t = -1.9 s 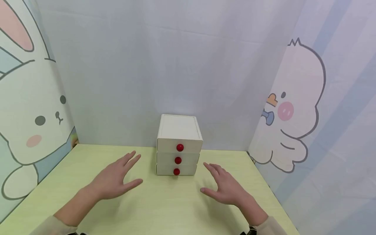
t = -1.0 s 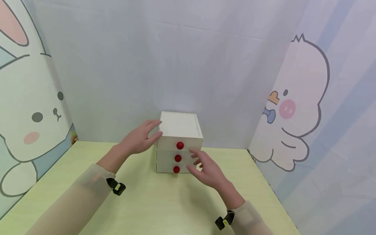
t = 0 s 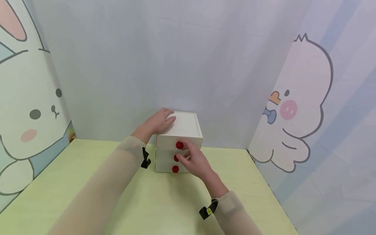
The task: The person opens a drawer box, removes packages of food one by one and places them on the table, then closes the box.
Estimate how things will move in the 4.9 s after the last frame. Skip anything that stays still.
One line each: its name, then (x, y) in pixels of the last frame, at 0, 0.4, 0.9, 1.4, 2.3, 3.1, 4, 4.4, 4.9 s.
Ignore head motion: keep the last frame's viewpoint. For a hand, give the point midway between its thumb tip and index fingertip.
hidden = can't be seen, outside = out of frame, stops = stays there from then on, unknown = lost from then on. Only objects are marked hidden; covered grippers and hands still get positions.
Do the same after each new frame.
white top drawer with red knob: (179, 143) (179, 143) (180, 143) (179, 143) (179, 147) (179, 150) (180, 153) (180, 155) (180, 157)
right hand: (177, 150) (176, 149) (176, 147) (176, 148) (176, 152) (176, 155) (176, 160) (176, 162) (176, 164)

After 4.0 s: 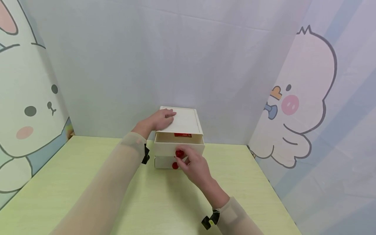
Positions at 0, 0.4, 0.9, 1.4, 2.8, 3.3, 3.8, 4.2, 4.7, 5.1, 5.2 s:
white top drawer with red knob: (179, 150) (179, 153) (179, 155) (180, 158) (180, 166) (179, 170) (180, 175) (180, 179) stops
right hand: (176, 157) (176, 159) (176, 162) (176, 165) (176, 176) (176, 180) (177, 186) (177, 190) (177, 192) (177, 194) (179, 194)

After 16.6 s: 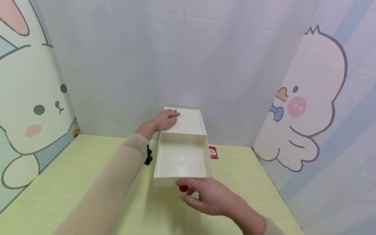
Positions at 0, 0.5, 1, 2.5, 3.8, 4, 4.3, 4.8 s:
white top drawer with red knob: (183, 182) (183, 182) (183, 179) (183, 166) (183, 151) (183, 150) (183, 148) (183, 144)
right hand: (178, 196) (177, 195) (177, 191) (177, 175) (177, 159) (177, 157) (177, 155) (177, 150)

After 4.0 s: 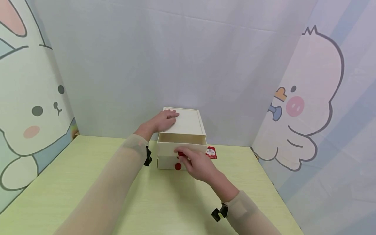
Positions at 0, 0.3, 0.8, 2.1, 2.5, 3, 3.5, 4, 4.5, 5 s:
white top drawer with red knob: (182, 150) (182, 148) (182, 144) (182, 141) stops
right hand: (176, 157) (177, 155) (177, 151) (177, 147) (177, 148) (173, 159) (175, 162) (175, 161) (176, 161) (176, 164)

